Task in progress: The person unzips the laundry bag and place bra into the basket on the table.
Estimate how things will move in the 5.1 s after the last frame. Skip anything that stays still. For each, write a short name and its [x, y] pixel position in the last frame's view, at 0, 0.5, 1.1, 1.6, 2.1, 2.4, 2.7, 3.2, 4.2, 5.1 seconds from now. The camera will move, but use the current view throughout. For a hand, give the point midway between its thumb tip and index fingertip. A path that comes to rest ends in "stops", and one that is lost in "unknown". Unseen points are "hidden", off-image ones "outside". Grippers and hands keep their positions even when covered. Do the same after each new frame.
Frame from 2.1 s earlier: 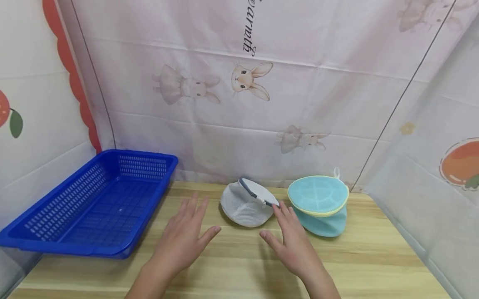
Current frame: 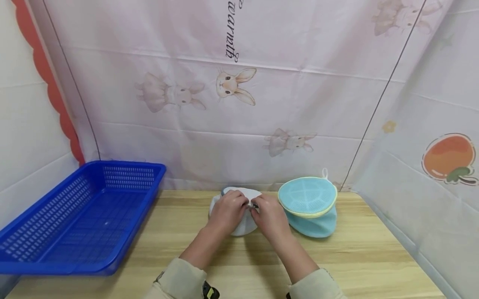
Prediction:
white mesh laundry bag with gray zipper: [238, 211] [234, 226] [230, 233] [230, 236] [229, 237] [229, 241] stops
left hand: [244, 204] [237, 217] [227, 231] [230, 239] [235, 239] [235, 237] stops
right hand: [248, 206] [240, 217] [237, 230] [237, 237] [234, 236] [234, 235] [234, 233] stops

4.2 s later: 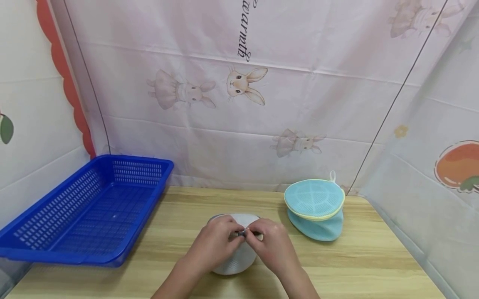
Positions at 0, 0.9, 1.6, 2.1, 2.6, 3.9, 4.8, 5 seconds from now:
left hand: [242, 235] [242, 234] [236, 228] [234, 226] [241, 231] [235, 227] [242, 231] [241, 231]

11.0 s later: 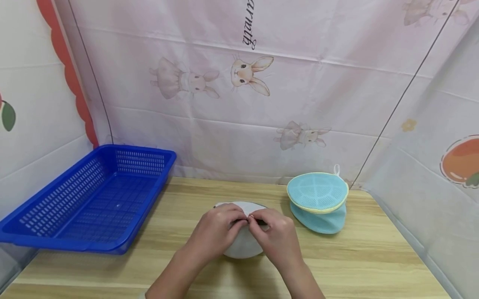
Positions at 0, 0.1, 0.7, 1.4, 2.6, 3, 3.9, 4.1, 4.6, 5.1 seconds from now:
left hand: [244, 222] [243, 221] [238, 219] [244, 221] [236, 216] [235, 216] [243, 222] [241, 221] [238, 219] [236, 218]

